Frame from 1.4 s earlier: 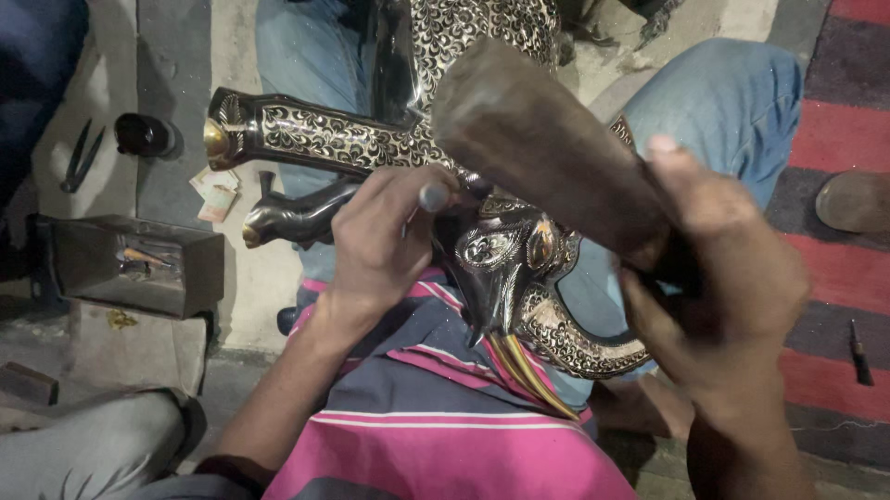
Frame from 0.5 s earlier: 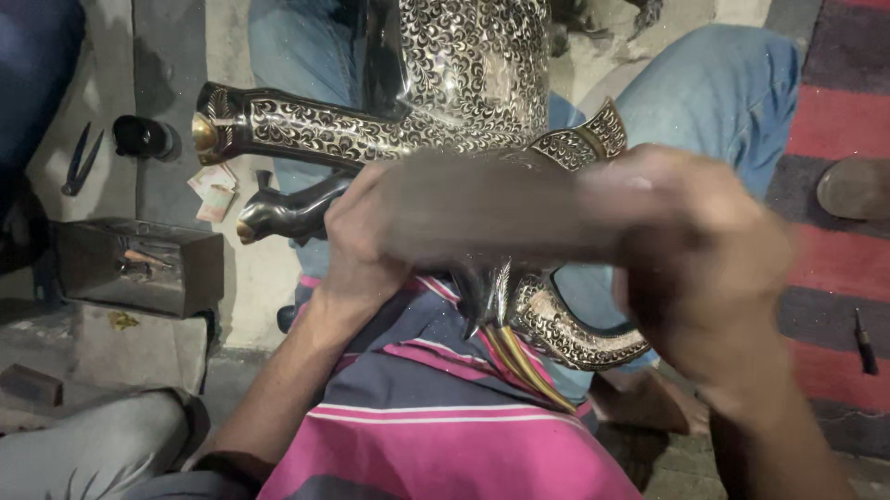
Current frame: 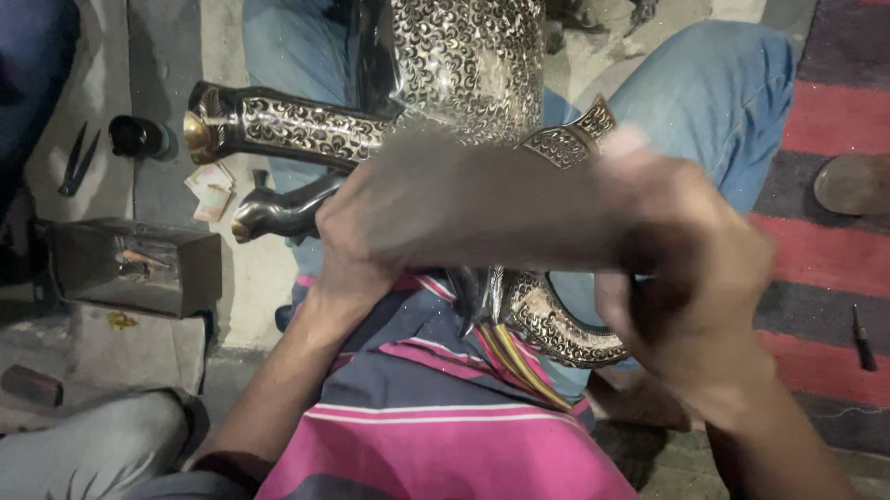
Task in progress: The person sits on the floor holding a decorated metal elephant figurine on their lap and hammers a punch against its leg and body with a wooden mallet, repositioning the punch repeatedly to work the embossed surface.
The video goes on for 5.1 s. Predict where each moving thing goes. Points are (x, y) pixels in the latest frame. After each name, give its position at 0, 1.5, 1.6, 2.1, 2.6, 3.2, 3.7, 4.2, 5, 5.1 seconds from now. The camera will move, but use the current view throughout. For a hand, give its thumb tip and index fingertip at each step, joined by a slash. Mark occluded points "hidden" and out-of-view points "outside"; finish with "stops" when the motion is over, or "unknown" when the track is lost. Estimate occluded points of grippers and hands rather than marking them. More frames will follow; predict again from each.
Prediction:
decorated metal elephant figurine: (466, 104) (472, 143) (472, 147) (483, 119) (493, 84) stops
dark wooden mallet stick: (535, 208) (689, 97) (696, 92) outside outside (696, 226) (762, 190) (664, 206) (617, 187) (708, 181)
metal punch: hidden outside (166, 22) (250, 197) (524, 138) (563, 153) (567, 166) (559, 159) (561, 169) (562, 170)
left hand: (417, 220)/(431, 198) outside/(226, 7) (134, 21)/(168, 42) (239, 200)/(262, 202) (526, 176)/(511, 151) (533, 181)/(574, 129) (489, 204)/(578, 132) (500, 200)/(574, 135) (502, 203)/(568, 146) (502, 207)/(564, 147)
right hand: (638, 206)/(577, 140) (602, 152)/(623, 156) (602, 155)/(629, 153) (594, 4)/outside (724, 256)/(748, 231) (655, 292)/(748, 244) (645, 283)/(739, 239) (670, 284)/(741, 248) (636, 273)/(709, 225) (661, 258)/(758, 215)

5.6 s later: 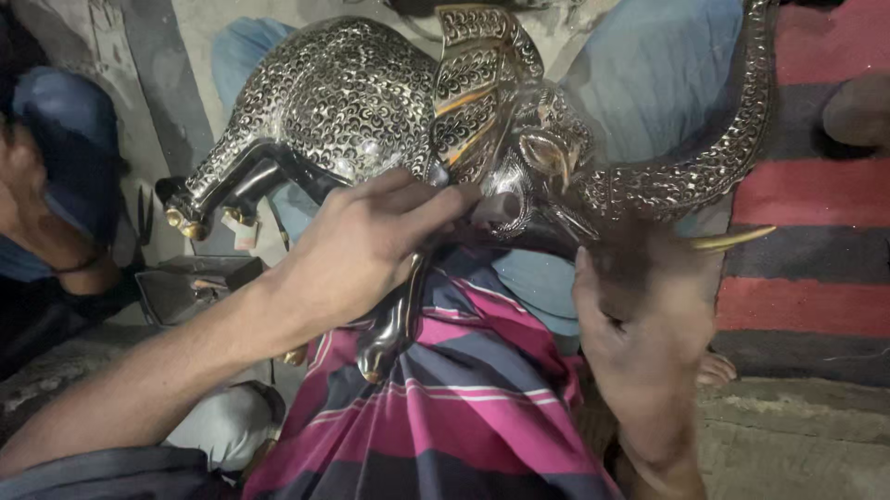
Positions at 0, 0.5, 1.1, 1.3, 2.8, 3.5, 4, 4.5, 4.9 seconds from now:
dark wooden mallet stick: (633, 250) (536, 206) (539, 203) (659, 246) (667, 186) (661, 182) (535, 197) (534, 197) (615, 226)
metal punch: (476, 212) (473, 215) (470, 218) (469, 219) (460, 212) (461, 225) (452, 220) stops
left hand: (423, 241)/(467, 188) (433, 240)/(464, 193) (433, 242)/(463, 196) (425, 237)/(460, 196) (421, 240)/(450, 191) (418, 247)/(446, 203) (413, 246)/(442, 201) (417, 247)/(439, 199) (422, 248)/(433, 201)
right hand: (580, 274)/(643, 247) (579, 274)/(637, 236) (582, 271)/(634, 236) (591, 262)/(657, 227) (579, 259)/(670, 202) (580, 275)/(654, 216) (580, 263)/(643, 209) (581, 266)/(641, 225) (576, 263)/(679, 199)

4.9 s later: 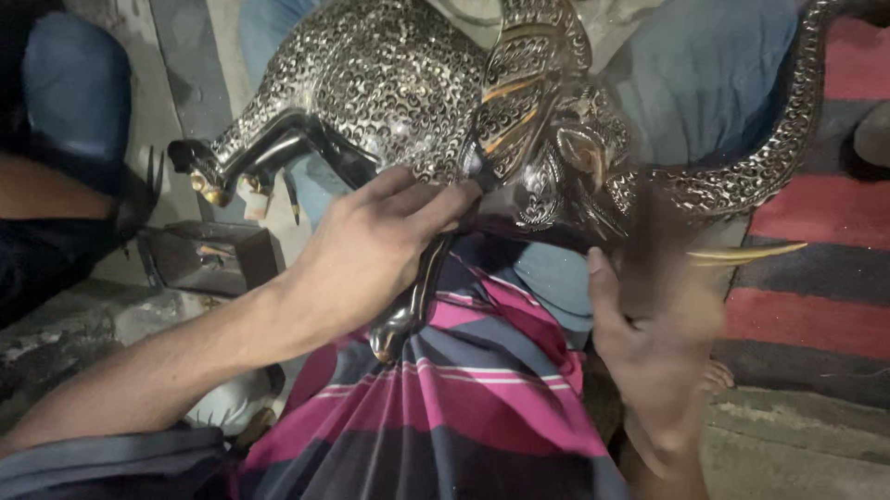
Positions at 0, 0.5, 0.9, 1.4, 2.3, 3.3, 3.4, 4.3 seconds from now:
dark wooden mallet stick: (647, 229) (641, 228) (714, 147) (591, 190) (692, 142) (541, 197) (620, 165) (698, 154)
left hand: (447, 235)/(462, 189) (440, 230)/(461, 186) (438, 236)/(460, 183) (431, 242)/(460, 182) (412, 247)/(456, 186) (399, 259)/(453, 202) (399, 264)/(450, 205) (400, 262)/(450, 209)
right hand: (601, 263)/(718, 207) (595, 255)/(722, 171) (605, 251)/(679, 192) (599, 258)/(679, 197) (590, 264)/(671, 197) (583, 263)/(653, 183) (582, 262)/(665, 183) (608, 278)/(711, 234)

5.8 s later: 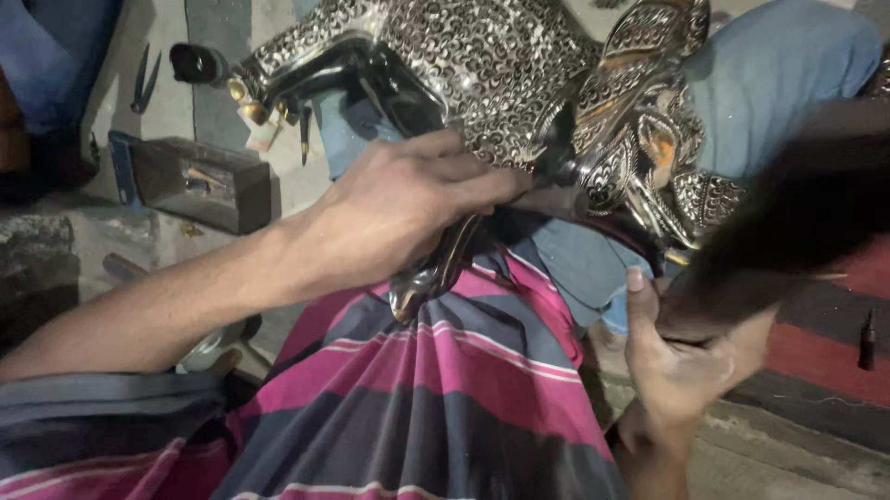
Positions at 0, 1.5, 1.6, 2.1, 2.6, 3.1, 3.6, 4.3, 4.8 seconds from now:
dark wooden mallet stick: (779, 229) (606, 225) (673, 219) (793, 214) (800, 280) (655, 232) (788, 237) (799, 198) (763, 235)
metal punch: (528, 200) (514, 209) (519, 204) (526, 201) (528, 215) (528, 211) (531, 206) (522, 205) (514, 214)
left hand: (465, 215)/(516, 180) (437, 227)/(498, 188) (435, 223)/(498, 186) (462, 213)/(514, 180) (456, 227)/(518, 186) (457, 226)/(519, 186) (453, 223)/(519, 177) (439, 228)/(501, 183) (429, 239)/(492, 190)
right hand: (636, 273)/(698, 277) (620, 289)/(675, 246) (633, 284)/(697, 255) (650, 278)/(770, 257) (660, 282)/(726, 264) (644, 278)/(726, 254) (640, 266)/(754, 236) (651, 271)/(735, 237) (644, 276)/(735, 240)

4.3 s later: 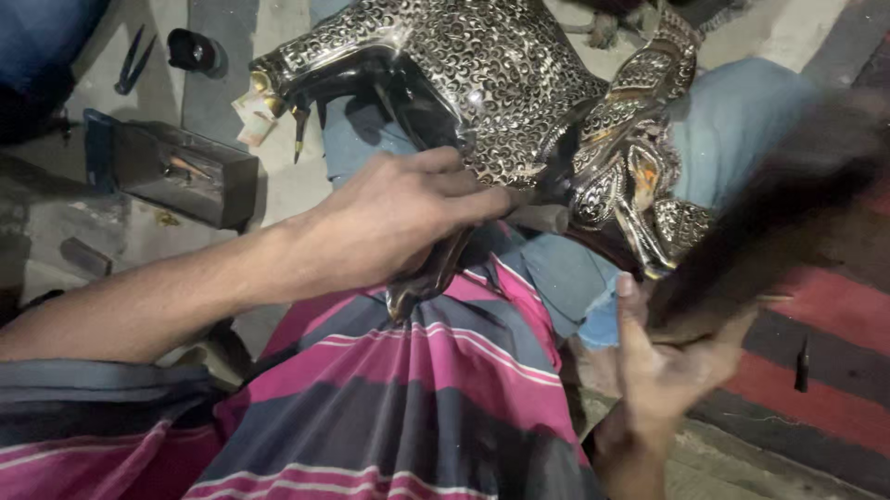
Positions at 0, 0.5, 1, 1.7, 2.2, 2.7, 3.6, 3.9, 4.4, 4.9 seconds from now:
dark wooden mallet stick: (758, 229) (728, 259) (560, 203) (565, 204) (573, 221) (612, 218) (729, 190) (564, 239) (553, 229) (593, 228)
metal punch: (521, 217) (515, 224) (503, 221) (502, 219) (498, 219) (499, 218) (495, 219) (491, 221) (485, 224) (479, 228)
left hand: (441, 232)/(505, 195) (432, 242)/(497, 200) (431, 242)/(491, 202) (427, 244)/(482, 202) (434, 242)/(489, 201) (425, 247)/(481, 205) (417, 241)/(476, 200) (412, 241)/(468, 208) (421, 237)/(471, 202) (413, 240)/(456, 210)
right hand: (630, 287)/(704, 259) (623, 291)/(705, 261) (619, 276)/(674, 234) (614, 289)/(661, 221) (602, 281)/(669, 245) (603, 290)/(658, 256) (613, 282)/(673, 248) (606, 278)/(656, 249) (603, 285)/(664, 250) (607, 291)/(656, 247)

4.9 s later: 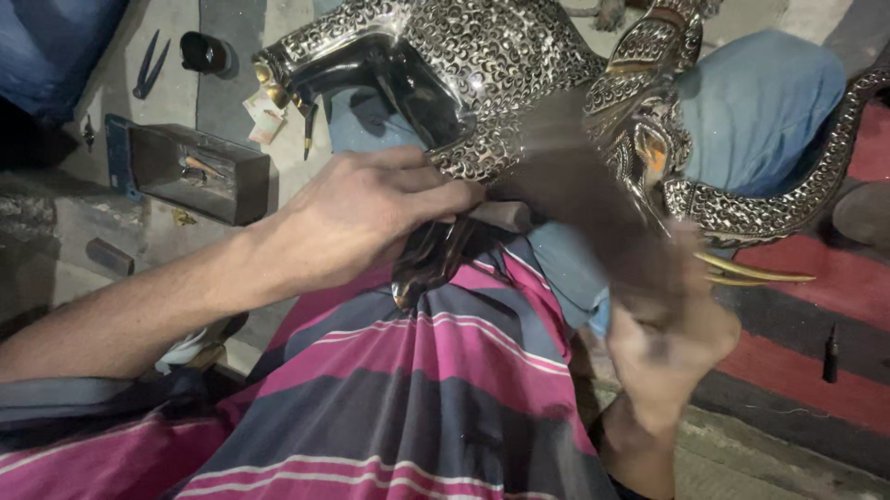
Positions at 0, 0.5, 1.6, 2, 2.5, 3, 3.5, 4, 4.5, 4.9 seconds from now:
dark wooden mallet stick: (601, 211) (593, 212) (556, 235) (705, 241) (688, 274) (586, 229) (596, 229) (630, 241) (585, 240) (735, 240)
metal punch: (483, 212) (481, 212) (477, 217) (476, 219) (475, 211) (468, 219) (470, 221) (468, 218) (468, 220) (464, 211)
left hand: (417, 226)/(459, 195) (407, 228)/(458, 196) (401, 232)/(459, 196) (397, 232)/(461, 198) (398, 229)/(461, 191) (400, 235)/(453, 199) (392, 234)/(457, 199) stops
right hand: (617, 276)/(666, 228) (607, 280)/(653, 229) (598, 285)/(625, 264) (600, 276)/(658, 248) (597, 279)/(659, 243) (578, 273)/(613, 234) (584, 277)/(611, 254) (585, 275)/(624, 245) (590, 274)/(633, 240) (596, 260)/(645, 229)

